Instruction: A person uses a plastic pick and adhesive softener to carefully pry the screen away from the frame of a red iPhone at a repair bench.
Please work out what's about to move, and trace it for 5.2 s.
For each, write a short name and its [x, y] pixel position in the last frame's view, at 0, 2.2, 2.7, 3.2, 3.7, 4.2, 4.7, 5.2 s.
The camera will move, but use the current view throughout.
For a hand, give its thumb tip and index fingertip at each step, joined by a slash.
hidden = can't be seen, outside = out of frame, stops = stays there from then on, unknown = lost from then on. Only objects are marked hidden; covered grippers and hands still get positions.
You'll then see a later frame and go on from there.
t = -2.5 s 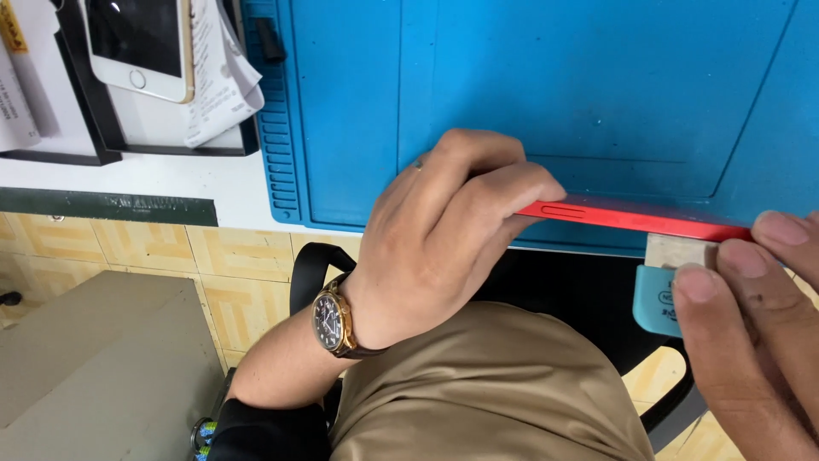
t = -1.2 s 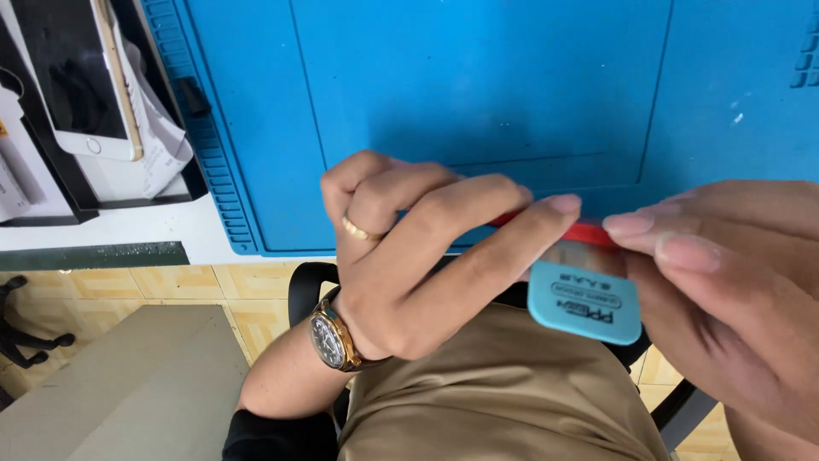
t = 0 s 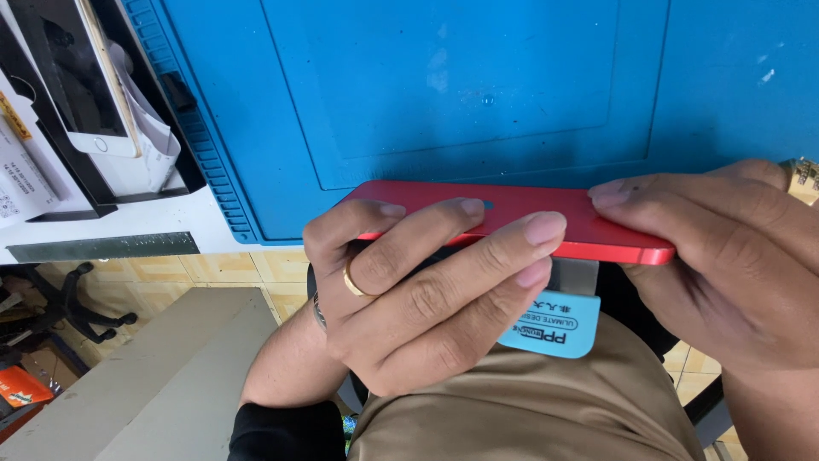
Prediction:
red iPhone: [502, 215] [458, 143] [479, 142] [484, 196] [478, 187] [477, 211] [478, 217] [478, 219]
light blue pry tool with metal blade: [548, 311] [595, 76] [561, 143] [570, 260] [565, 256] [550, 281] [546, 295] [548, 298]
left hand: [513, 276]/[543, 262] [524, 200]/[437, 77] [510, 201]/[445, 92] [574, 223]/[575, 227] [573, 213]/[552, 212] [559, 243]/[544, 242] [538, 246]/[547, 235] [551, 242]/[547, 228]
right hand: [605, 243]/[616, 198] [636, 54]/[606, 52] [618, 150]/outside [597, 199]/[592, 153] [598, 191]/[589, 160] [594, 223]/[594, 163] [588, 210]/[591, 173] [584, 222]/[589, 176]

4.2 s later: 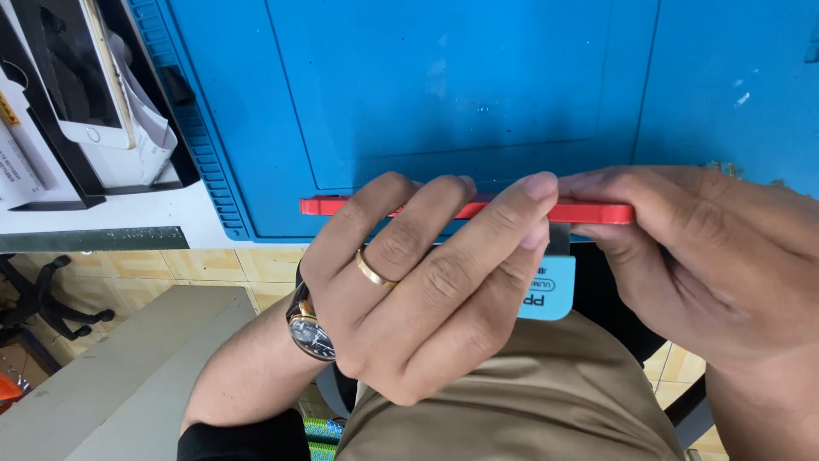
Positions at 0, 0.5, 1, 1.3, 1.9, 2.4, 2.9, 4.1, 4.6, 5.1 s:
red iPhone: [468, 210] [469, 215] [469, 217] [469, 217] [465, 224] [463, 227] [463, 228] [459, 231] stops
light blue pry tool with metal blade: [535, 275] [531, 288] [532, 290] [531, 292] [526, 307] [524, 303] [520, 297] [520, 295] [519, 293] [512, 291]
left hand: [544, 240]/[530, 239] [524, 241]/[533, 232] [537, 238]/[533, 225] [536, 233]/[532, 230] [516, 264]/[524, 251] [499, 264]/[524, 243] [480, 278]/[525, 242] [471, 257]/[522, 251] [471, 257]/[522, 253] [467, 257]/[515, 248]
right hand: [576, 225]/[578, 170] [571, 213]/[575, 179] [568, 224]/[573, 182] [570, 219]/[576, 184] [570, 252]/[562, 205] [580, 258]/[560, 212] [589, 260]/[564, 216] [563, 270]/[555, 219] [564, 275]/[555, 219] [572, 301]/[568, 220]

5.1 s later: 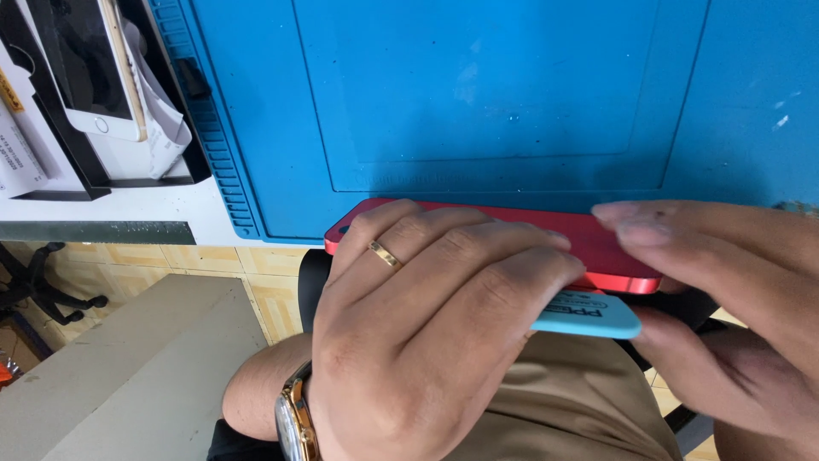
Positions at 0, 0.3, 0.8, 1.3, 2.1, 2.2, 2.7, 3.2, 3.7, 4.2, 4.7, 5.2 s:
red iPhone: [496, 237] [477, 241] [498, 241] [502, 242] [489, 239] [488, 238] [486, 237] [484, 236] [498, 238] stops
light blue pry tool with metal blade: [582, 311] [633, 309] [666, 309] [660, 314] [649, 304] [645, 304] [632, 310] [584, 322] [559, 322] [568, 307] [564, 349] [559, 349]
left hand: [539, 273]/[578, 262] [516, 261]/[538, 261] [452, 283]/[451, 279] [464, 280]/[453, 289] [401, 291]/[425, 275] [397, 283]/[418, 273] [442, 320]/[438, 282] [490, 282]/[542, 268] [481, 279]/[544, 265] [547, 300]/[544, 257] [533, 277]/[550, 281] [526, 288]/[549, 292]
right hand: [608, 314]/[610, 229] [649, 312]/[616, 281] [662, 302]/[641, 278] [650, 282]/[634, 254] [663, 313]/[652, 274] [657, 311]/[650, 270] [649, 299]/[639, 276] [629, 307]/[632, 274] [625, 279]/[625, 230] [641, 241]/[626, 227] [619, 273]/[621, 231] [630, 244]/[624, 218]

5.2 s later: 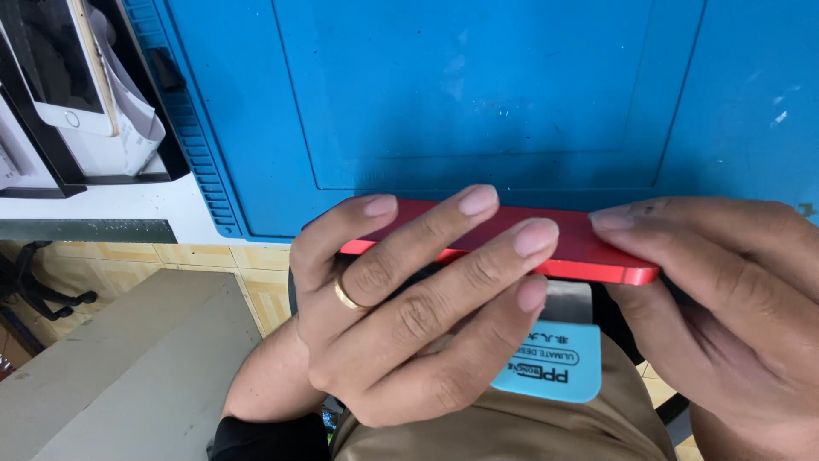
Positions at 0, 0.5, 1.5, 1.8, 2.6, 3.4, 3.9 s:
red iPhone: [486, 236] [495, 209] [509, 176] [508, 186] [508, 201] [474, 156] [484, 168]
light blue pry tool with metal blade: [548, 350] [488, 250] outside stops
left hand: [512, 290]/[537, 294] [468, 258]/[452, 183] [469, 217]/[447, 121] [471, 193]/[442, 172] [482, 210]/[477, 215] [500, 219]/[379, 66] [491, 223]/[403, 98]
right hand: [621, 242]/[615, 216] [561, 273]/[602, 172] [616, 187]/[663, 93] [618, 179]/[658, 117] [609, 230]/[647, 161] [571, 207]/[583, 130] [576, 302]/[603, 202]

